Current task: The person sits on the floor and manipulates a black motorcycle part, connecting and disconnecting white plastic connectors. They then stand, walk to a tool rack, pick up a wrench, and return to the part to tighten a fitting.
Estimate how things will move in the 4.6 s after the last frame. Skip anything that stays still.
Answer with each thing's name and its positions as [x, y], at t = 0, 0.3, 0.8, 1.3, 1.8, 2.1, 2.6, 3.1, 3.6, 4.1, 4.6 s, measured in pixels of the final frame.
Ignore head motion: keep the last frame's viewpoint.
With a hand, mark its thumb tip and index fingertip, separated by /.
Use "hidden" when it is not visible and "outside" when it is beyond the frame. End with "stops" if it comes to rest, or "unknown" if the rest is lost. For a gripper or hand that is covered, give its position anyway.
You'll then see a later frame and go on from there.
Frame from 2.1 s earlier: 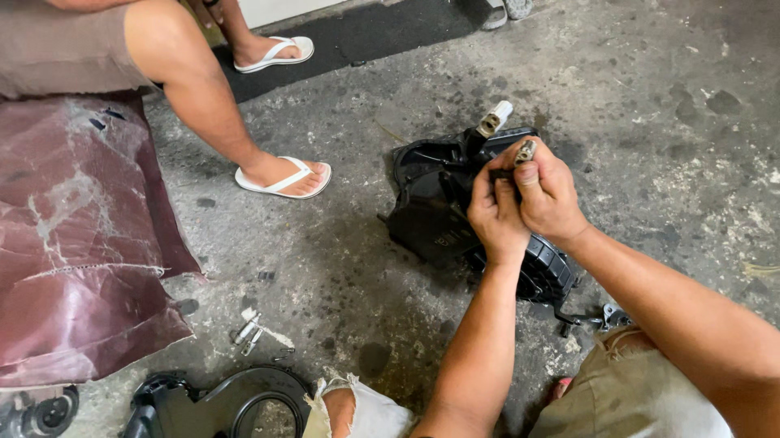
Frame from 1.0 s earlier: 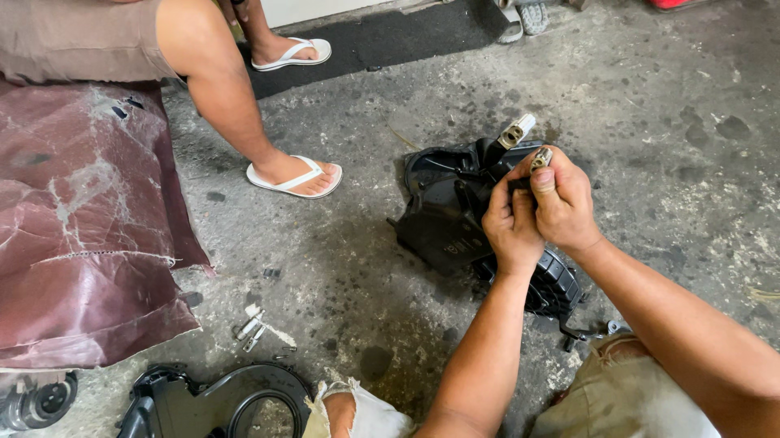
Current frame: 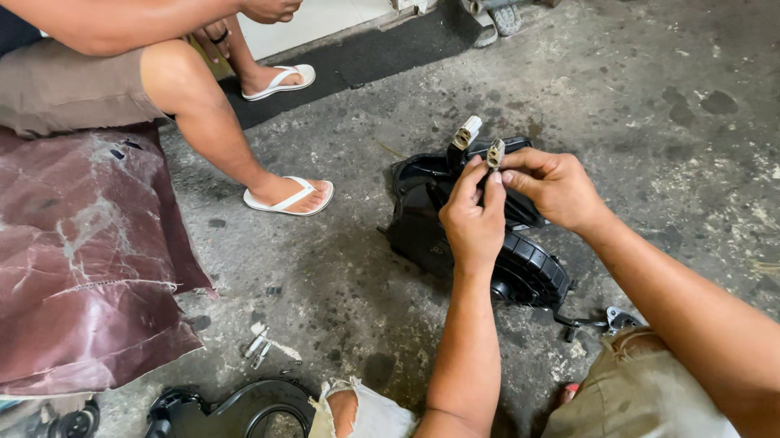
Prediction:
black blower housing with pipes and connectors: [478, 229] [481, 229] [477, 230] [471, 226] [460, 222] [450, 225] [440, 227] [432, 227] stops
left hand: [496, 174]/[484, 158] [484, 179]/[480, 175] [471, 175]/[474, 167] [484, 174]/[486, 163] [497, 175]/[495, 158] [498, 181]/[483, 166] [493, 180]/[478, 166] [489, 180]/[473, 170] [491, 179]/[477, 171] [502, 182]/[482, 167] [494, 186]/[475, 172]
right hand: [504, 175]/[496, 166] [498, 182]/[493, 176] [492, 185]/[488, 177] [496, 181]/[498, 157] [508, 185]/[459, 151] [506, 180]/[473, 150] [499, 204]/[456, 168] [489, 209]/[452, 178] [490, 198]/[477, 169] [489, 197]/[465, 170] [491, 206]/[471, 168]

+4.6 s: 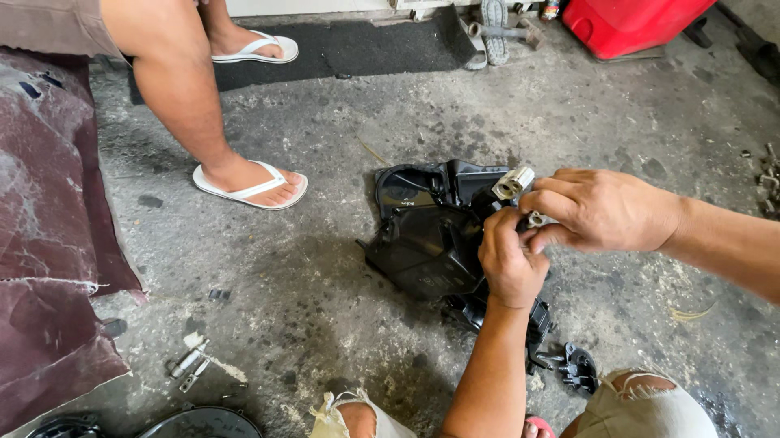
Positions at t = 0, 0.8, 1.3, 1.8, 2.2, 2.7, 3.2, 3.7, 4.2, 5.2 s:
left hand: [530, 225]/[518, 208] [537, 219]/[524, 211] [534, 219]/[522, 203] [536, 219]/[528, 209] [541, 219]/[529, 214] [542, 221]/[530, 216] [545, 215]/[518, 200] [535, 212]/[522, 192] [548, 207]/[534, 191] [502, 216]/[504, 199]
right hand: [540, 250]/[526, 205] [543, 246]/[541, 204] [543, 247]/[531, 202] [548, 244]/[537, 204] [550, 241]/[540, 205] [558, 236]/[544, 208] [557, 218]/[546, 177] [565, 198]/[562, 163] [562, 207]/[550, 179] [526, 236]/[531, 235]

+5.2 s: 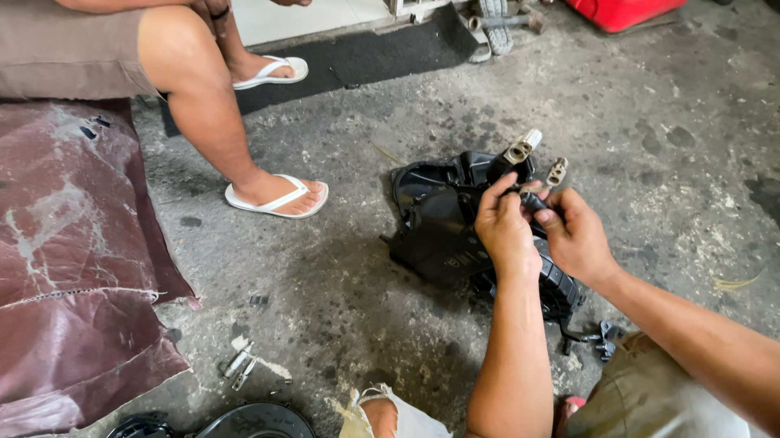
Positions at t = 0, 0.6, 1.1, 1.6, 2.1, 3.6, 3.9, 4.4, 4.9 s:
black blower housing with pipes and connectors: [485, 248] [490, 243] [502, 237] [519, 241] [537, 246] [516, 247] [501, 246] stops
left hand: [515, 196]/[515, 179] [527, 195]/[528, 181] [516, 199]/[522, 185] [511, 196]/[517, 184] [507, 197]/[513, 185] [532, 204]/[521, 190] stops
right hand: [541, 213]/[546, 211] [538, 210]/[541, 207] [530, 207]/[540, 208] [530, 209]/[547, 208] [533, 212]/[544, 208] [558, 191]/[529, 191] [552, 186]/[530, 198] [547, 180]/[530, 196] [540, 175]/[529, 194]

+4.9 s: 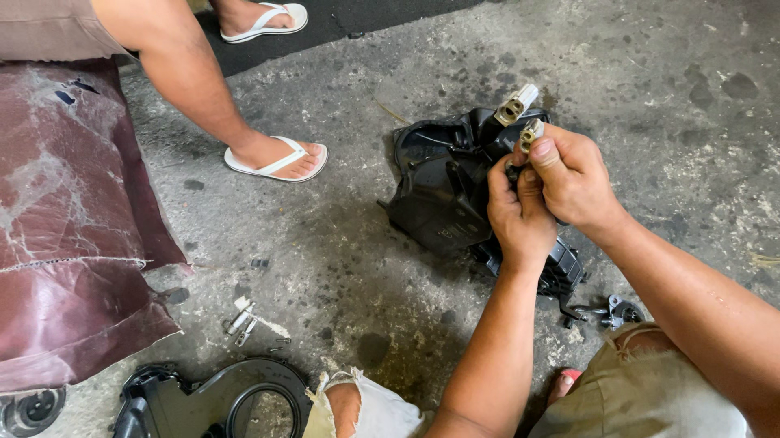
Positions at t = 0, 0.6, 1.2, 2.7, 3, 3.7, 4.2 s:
black blower housing with pipes and connectors: [484, 217] [485, 217] [486, 218] [514, 222] [516, 219] [512, 219] [493, 218]
left hand: [529, 167]/[522, 154] [529, 169]/[522, 155] [530, 168]/[520, 154] [499, 167]/[503, 150] [510, 167]/[507, 146] [507, 167]/[503, 149] [514, 164]/[518, 148]
right hand: [534, 138]/[523, 159] [531, 133]/[521, 160] [529, 131]/[520, 159] [551, 184]/[544, 160] [554, 180]/[548, 154] [547, 185]/[541, 154] [538, 187]/[535, 156]

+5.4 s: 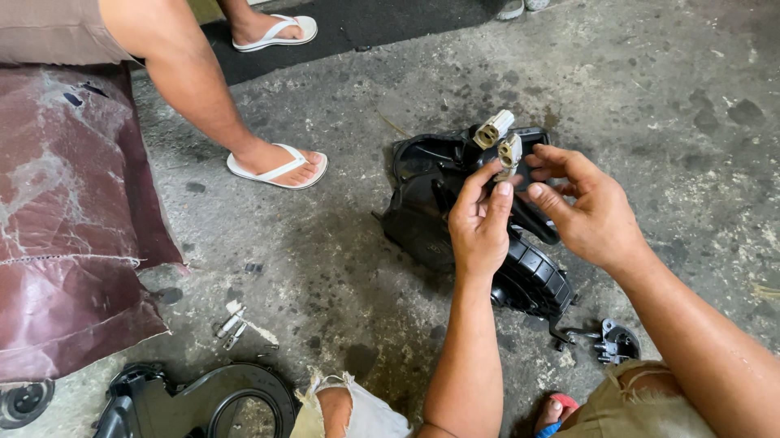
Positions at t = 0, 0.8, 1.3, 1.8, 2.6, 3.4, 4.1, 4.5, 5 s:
black blower housing with pipes and connectors: [481, 231] [495, 235] [495, 235] [498, 233] [490, 240] [492, 232] [482, 261] [446, 321] [413, 328]
left hand: [505, 186]/[501, 163] [428, 182]/[418, 165] [400, 184]/[396, 174] [454, 196]/[422, 165] [467, 200]/[438, 164] [453, 196]/[432, 166] [383, 207]/[380, 198] [297, 337]/[333, 319] [309, 377]/[331, 365]
right hand: [534, 191]/[540, 151] [536, 188]/[527, 167] [552, 183]/[541, 164] [516, 225]/[518, 201] [502, 243]/[504, 209] [508, 224]/[516, 186] [475, 280]/[470, 241] [399, 341]/[386, 332] [344, 385]/[342, 369]

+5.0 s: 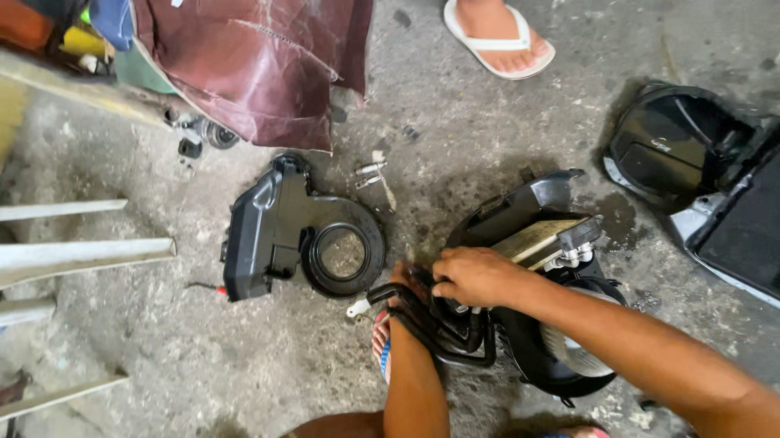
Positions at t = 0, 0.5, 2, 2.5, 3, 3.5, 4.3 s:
left hand: [405, 253]/[425, 256] [423, 342]/[436, 350] unknown
right hand: [438, 293]/[443, 278] [472, 353]/[479, 357] unknown

